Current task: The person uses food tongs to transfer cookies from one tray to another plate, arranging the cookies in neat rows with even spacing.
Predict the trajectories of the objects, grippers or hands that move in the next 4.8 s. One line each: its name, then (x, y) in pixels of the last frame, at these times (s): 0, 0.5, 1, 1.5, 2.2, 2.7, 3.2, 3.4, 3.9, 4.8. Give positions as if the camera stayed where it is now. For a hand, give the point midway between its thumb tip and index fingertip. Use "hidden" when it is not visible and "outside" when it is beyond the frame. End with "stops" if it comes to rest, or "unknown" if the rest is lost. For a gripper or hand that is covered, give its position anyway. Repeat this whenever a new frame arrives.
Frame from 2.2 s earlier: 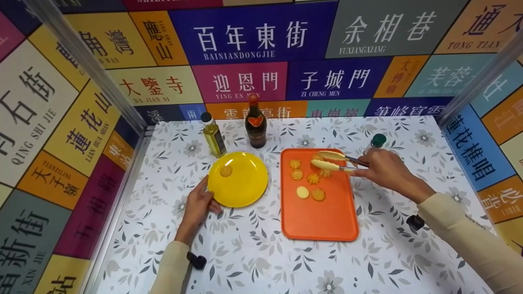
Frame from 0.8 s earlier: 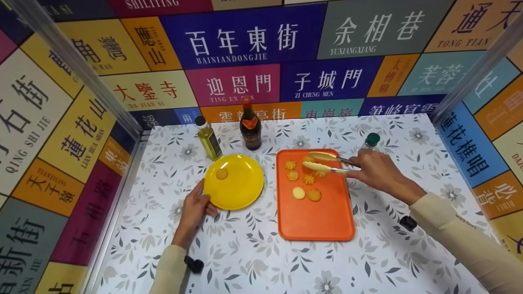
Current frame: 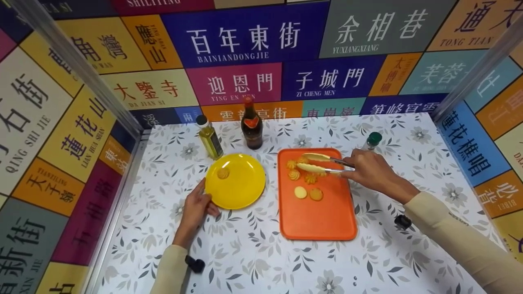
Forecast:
yellow-tipped metal tongs: (327, 164) (323, 164) (318, 165) (313, 166) (307, 167) (301, 168) (296, 169) (293, 170) (285, 171) (270, 167)
round golden cookie: (302, 161) (297, 161) (293, 163) (288, 165) (283, 165) (276, 167) (271, 168) (267, 170) (259, 170) (246, 167)
right hand: (345, 165) (339, 164) (335, 165) (329, 166) (324, 168) (319, 170) (311, 170) (309, 171) (298, 171) (284, 168)

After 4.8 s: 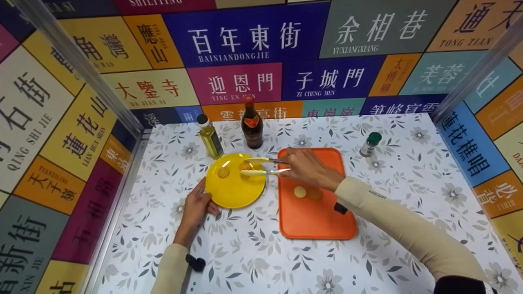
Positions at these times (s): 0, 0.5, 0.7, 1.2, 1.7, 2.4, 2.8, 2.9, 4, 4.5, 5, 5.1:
yellow-tipped metal tongs: (270, 167) (265, 167) (264, 169) (262, 168) (261, 167) (272, 161) (284, 161) (286, 160) (307, 168) (311, 176) stops
right hand: (284, 167) (278, 168) (277, 168) (273, 168) (272, 167) (285, 162) (299, 161) (301, 161) (325, 168) (329, 175) stops

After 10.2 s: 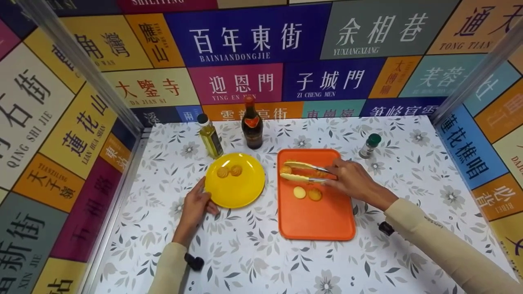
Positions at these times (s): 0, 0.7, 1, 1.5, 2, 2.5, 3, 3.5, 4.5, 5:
yellow-tipped metal tongs: (311, 173) (300, 172) (296, 172) (290, 171) (285, 171) (278, 168) (275, 166) (273, 167) (281, 164) (291, 163)
round golden cookie: (286, 170) (276, 171) (271, 171) (265, 170) (260, 170) (256, 168) (252, 166) (250, 167) stops
right hand: (328, 174) (318, 174) (312, 173) (305, 171) (300, 170) (294, 168) (288, 166) (285, 166) (296, 165) (307, 165)

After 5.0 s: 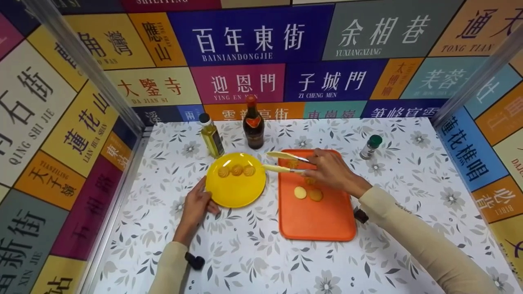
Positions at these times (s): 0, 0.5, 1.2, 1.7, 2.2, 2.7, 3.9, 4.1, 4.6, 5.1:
yellow-tipped metal tongs: (292, 163) (303, 163) (311, 166) stops
right hand: (308, 165) (318, 165) (328, 167) stops

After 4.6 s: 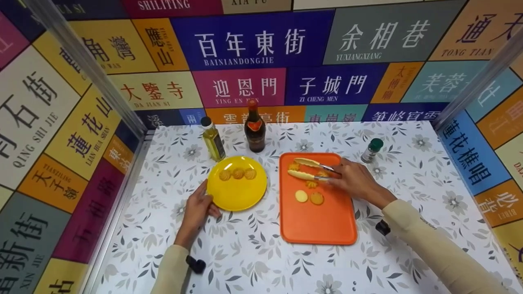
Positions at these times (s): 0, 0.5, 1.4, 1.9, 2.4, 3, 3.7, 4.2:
yellow-tipped metal tongs: (316, 171) (314, 172) (309, 172) (303, 174) (297, 174) (289, 176) (280, 177) (273, 179)
flower-shaped golden cookie: (293, 167) (293, 167) (286, 167) (280, 170) (274, 171) (264, 172) (255, 176) (248, 177)
right hand: (333, 172) (330, 172) (326, 174) (319, 175) (313, 174) (305, 176) (295, 177) (288, 178)

